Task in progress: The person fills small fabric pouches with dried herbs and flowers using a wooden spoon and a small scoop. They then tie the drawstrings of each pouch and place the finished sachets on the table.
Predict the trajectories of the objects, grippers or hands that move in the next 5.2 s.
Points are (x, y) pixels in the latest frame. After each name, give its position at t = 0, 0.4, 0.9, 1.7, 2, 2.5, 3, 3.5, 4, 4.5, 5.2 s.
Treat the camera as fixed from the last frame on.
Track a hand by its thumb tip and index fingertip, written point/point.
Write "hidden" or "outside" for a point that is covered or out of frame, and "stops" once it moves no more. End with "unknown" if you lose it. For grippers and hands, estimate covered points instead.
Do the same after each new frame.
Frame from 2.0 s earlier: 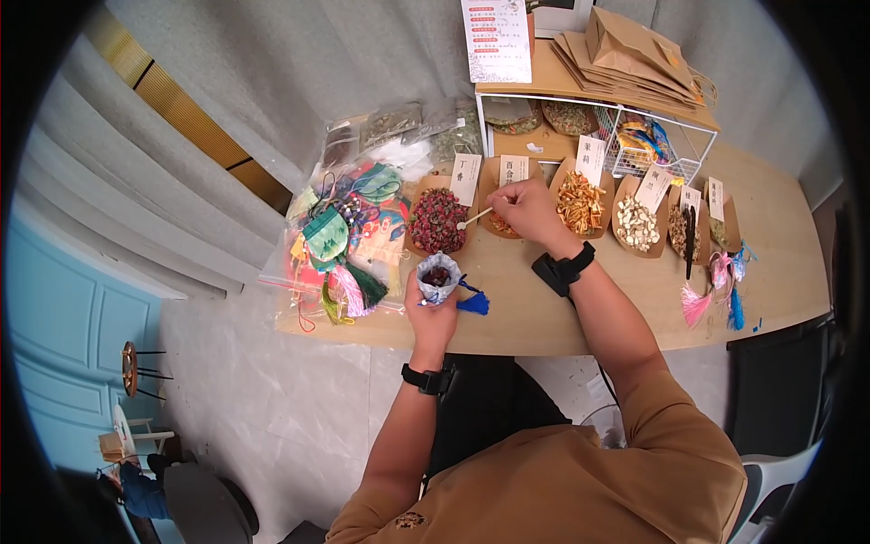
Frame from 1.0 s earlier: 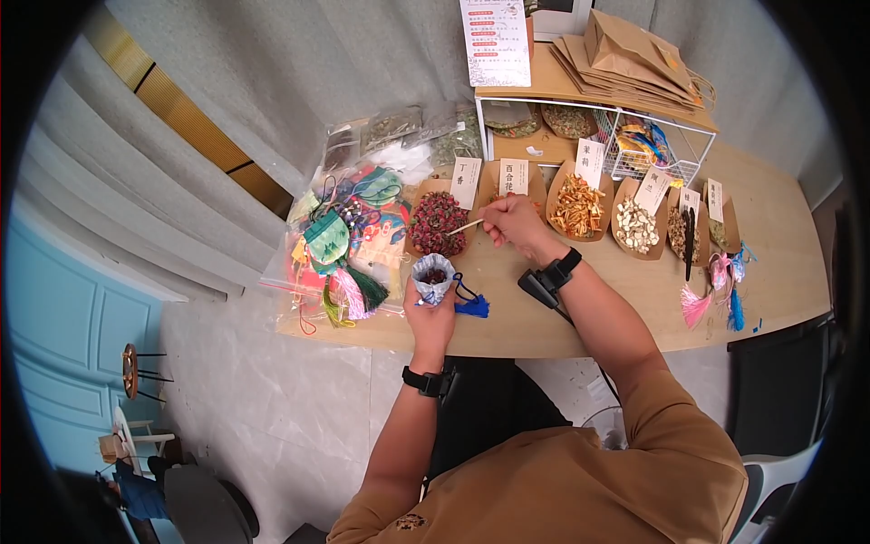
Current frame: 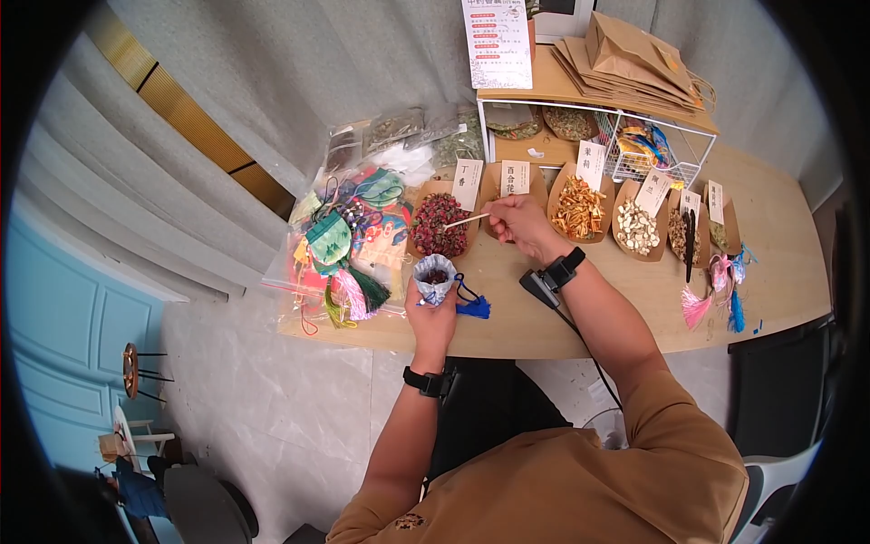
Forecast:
small wooden spoon: (468, 219) (464, 214) (460, 242) (479, 227) (475, 230) (471, 225) (464, 217) (455, 240) (472, 219) (469, 225) (467, 216)

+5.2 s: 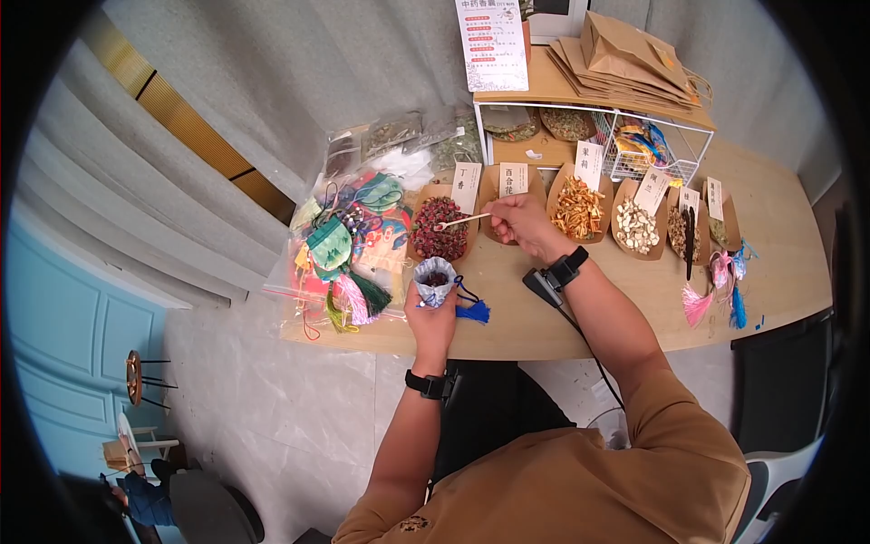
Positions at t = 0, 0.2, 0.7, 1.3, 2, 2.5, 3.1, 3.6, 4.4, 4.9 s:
blue and white drawstring pouch: (434, 282) (433, 281) (433, 280) (451, 282) (490, 296) (489, 271) (481, 264) (491, 266) (482, 251) (473, 252)
small wooden spoon: (466, 219) (466, 217) (459, 259) (462, 216) (465, 216) (475, 210) hidden hidden hidden (489, 208)
left hand: (454, 284)/(442, 272) (453, 284)/(441, 272) (454, 283)/(441, 270) (473, 305)/(472, 277) (485, 326)/(514, 306) (480, 301)/(492, 290) (485, 285)/(495, 282) (484, 290)/(498, 281) (477, 277)/(504, 264) (471, 268)/(499, 262)
right hand: (488, 206)/(489, 215) (491, 204)/(489, 211) (483, 233)/(478, 239) (495, 201)/(487, 205) (488, 198)/(482, 206) (494, 188)/(490, 199) (488, 200)/(499, 219) (487, 213)/(488, 227) (508, 182)/(504, 195) (518, 184)/(523, 199)

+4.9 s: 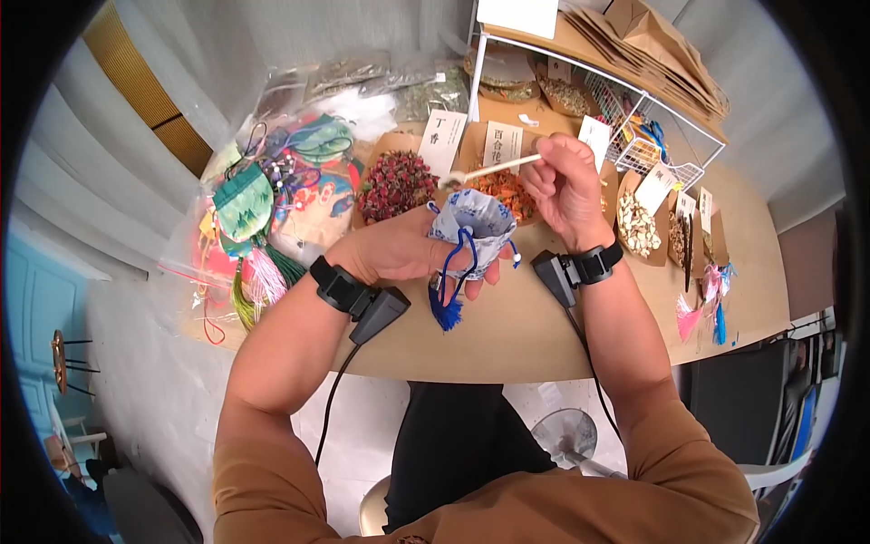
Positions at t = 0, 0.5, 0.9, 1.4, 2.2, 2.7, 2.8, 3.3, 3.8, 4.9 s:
blue and white drawstring pouch: (472, 231) (468, 222) (468, 206) (459, 200) (369, 160) (356, 150) (359, 153) (360, 149) (359, 118) (373, 124)
small wooden spoon: (492, 169) (495, 173) (491, 152) (496, 162) (468, 163) (469, 179) (465, 186) (456, 190) (456, 180) (480, 119)
left hand: (473, 257)/(505, 250) (469, 254)/(502, 237) (472, 248)/(498, 222) (473, 234)/(493, 213) (376, 194)/(432, 177) (333, 178)/(405, 151) (341, 169)/(406, 158) (346, 178)/(392, 139) (377, 143)/(395, 113) (403, 159)/(394, 134)
right hand: (542, 141)/(546, 164) (543, 144)/(554, 168) (540, 134)/(552, 163) (549, 140)/(557, 165) (495, 155)/(509, 183) (495, 164)/(507, 184) (492, 168)/(504, 187) (480, 173)/(494, 196) (490, 162)/(498, 184) (528, 129)/(519, 151)

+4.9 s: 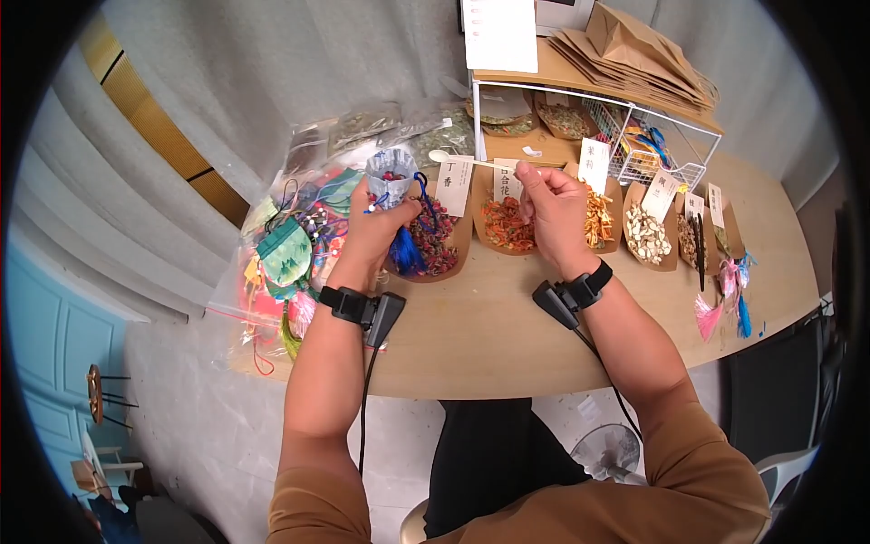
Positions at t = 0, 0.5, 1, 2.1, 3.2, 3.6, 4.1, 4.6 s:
blue and white drawstring pouch: (390, 178) (394, 179) (401, 180) (408, 182) (356, 165) (363, 174) (375, 181) (372, 182)
small wooden spoon: (478, 163) (473, 204) (465, 224) (447, 213) (467, 213) (477, 219) (474, 230) (453, 274)
left hand: (420, 206)/(409, 185) (414, 201)/(398, 172) (409, 199)/(388, 166) (416, 200)/(393, 171) (370, 196)/(379, 165) (375, 194)/(381, 180) (386, 205)/(387, 193) (383, 205)/(386, 192)
right hand: (521, 167)/(517, 187) (497, 192)/(507, 214) (490, 210)/(505, 224) (480, 221)/(480, 211) (494, 191)/(497, 205) (497, 189)/(502, 207) (492, 195)/(502, 214) (461, 237)/(468, 253)

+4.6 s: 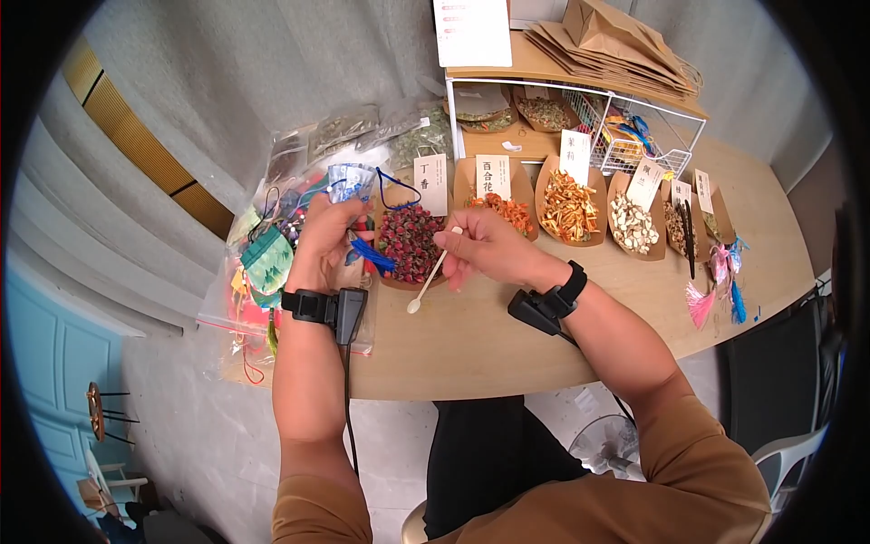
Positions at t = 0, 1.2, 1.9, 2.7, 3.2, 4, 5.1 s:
blue and white drawstring pouch: (349, 186) (353, 184) (355, 185) (345, 179) (326, 209) (362, 213) (360, 204)
small wooden spoon: (432, 275) (440, 246) (440, 245) (453, 203) (470, 192) (454, 190) (464, 212)
paper tray of dried rosebuds: (412, 243) (414, 228) (417, 226) (422, 216) stops
paper tray of orange lily petals: (498, 215) (492, 197) stops
left hand: (362, 209)/(364, 196) (368, 206)/(368, 195) (368, 207)/(368, 200) (365, 204)/(364, 186) (331, 242)/(366, 192) (378, 253)/(400, 202) (375, 240)/(390, 204)
right hand: (438, 238)/(447, 252) (454, 208)/(462, 224) (453, 208)/(462, 225) (479, 178)/(480, 193) (487, 174)/(483, 185) (476, 187)/(477, 193) (481, 186)/(484, 197)

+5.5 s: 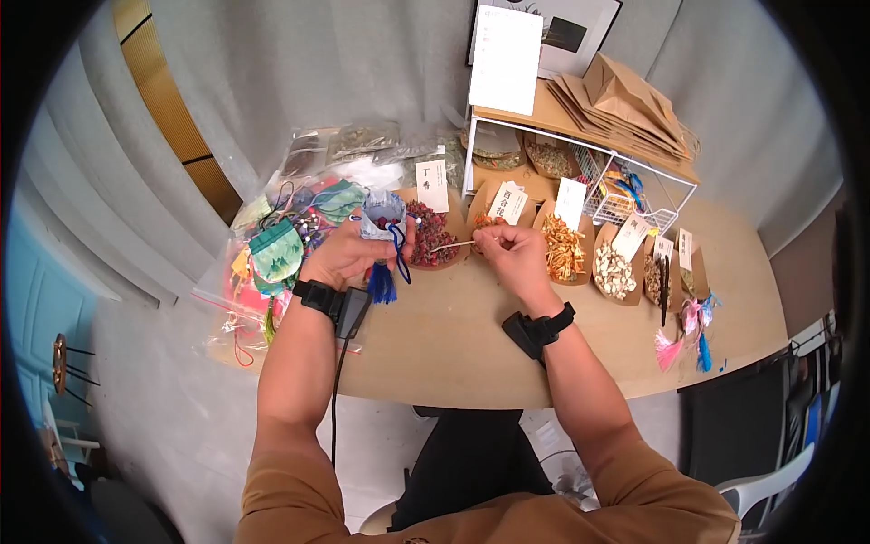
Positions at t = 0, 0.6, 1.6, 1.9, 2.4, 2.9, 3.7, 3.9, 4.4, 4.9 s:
blue and white drawstring pouch: (383, 216) (386, 214) (385, 210) (386, 210) (389, 213) (390, 213) (391, 214) (402, 221) (413, 226) (386, 207)
small wooden spoon: (454, 245) (462, 246) (467, 231) (471, 240) (463, 248) (460, 246) (468, 223) (477, 206) (463, 222) (477, 223)
left hand: (393, 250)/(409, 222) (397, 248)/(413, 219) (399, 241)/(412, 216) (398, 241)/(413, 216) (401, 243)/(415, 219) (401, 244)/(414, 221) (403, 245)/(416, 222) (410, 252)/(423, 229) (423, 256)/(433, 239) (402, 237)/(412, 213)
right hand: (480, 234)/(478, 238) (485, 242)/(481, 242) (496, 235)/(493, 236) (498, 237)/(495, 238) (490, 247)/(486, 248) (488, 248)/(483, 249) (500, 233)/(493, 233) (513, 224)/(505, 221) (496, 239)/(490, 228) (507, 229)/(506, 227)

